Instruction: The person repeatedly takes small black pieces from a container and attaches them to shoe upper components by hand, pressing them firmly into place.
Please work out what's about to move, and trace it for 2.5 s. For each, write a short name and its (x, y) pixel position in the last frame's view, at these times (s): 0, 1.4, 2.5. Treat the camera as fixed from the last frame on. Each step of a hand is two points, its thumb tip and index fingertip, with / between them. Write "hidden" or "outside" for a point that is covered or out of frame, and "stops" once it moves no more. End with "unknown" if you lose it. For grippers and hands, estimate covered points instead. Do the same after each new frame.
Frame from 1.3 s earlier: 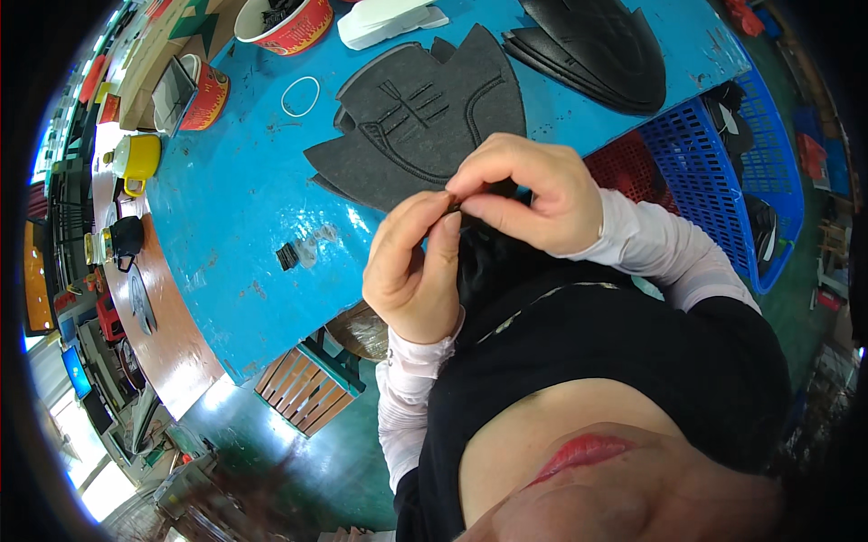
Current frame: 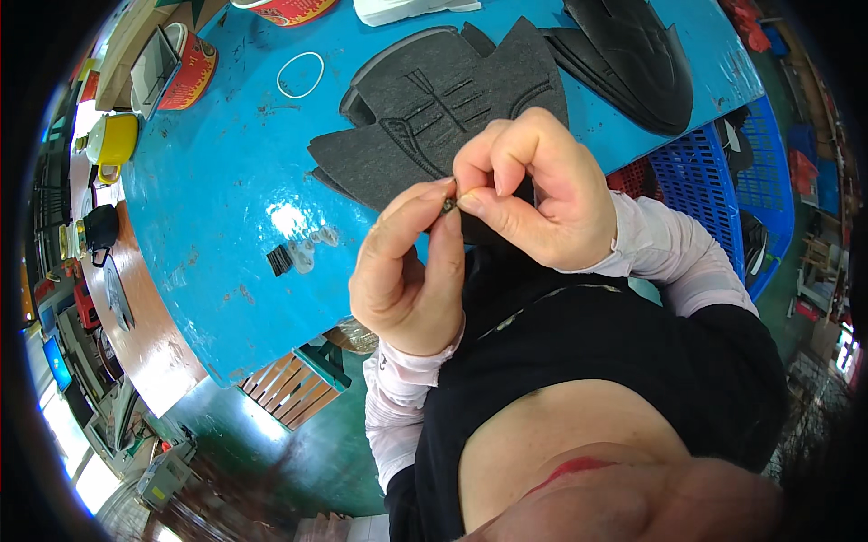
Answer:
small black piece: (449, 206) hidden (431, 211)
left hand: (453, 220)/(429, 199) (405, 179)/(406, 146) (436, 221)/(406, 197)
right hand: (470, 203)/(501, 182) (455, 125)/(471, 112) (460, 205)/(490, 177)

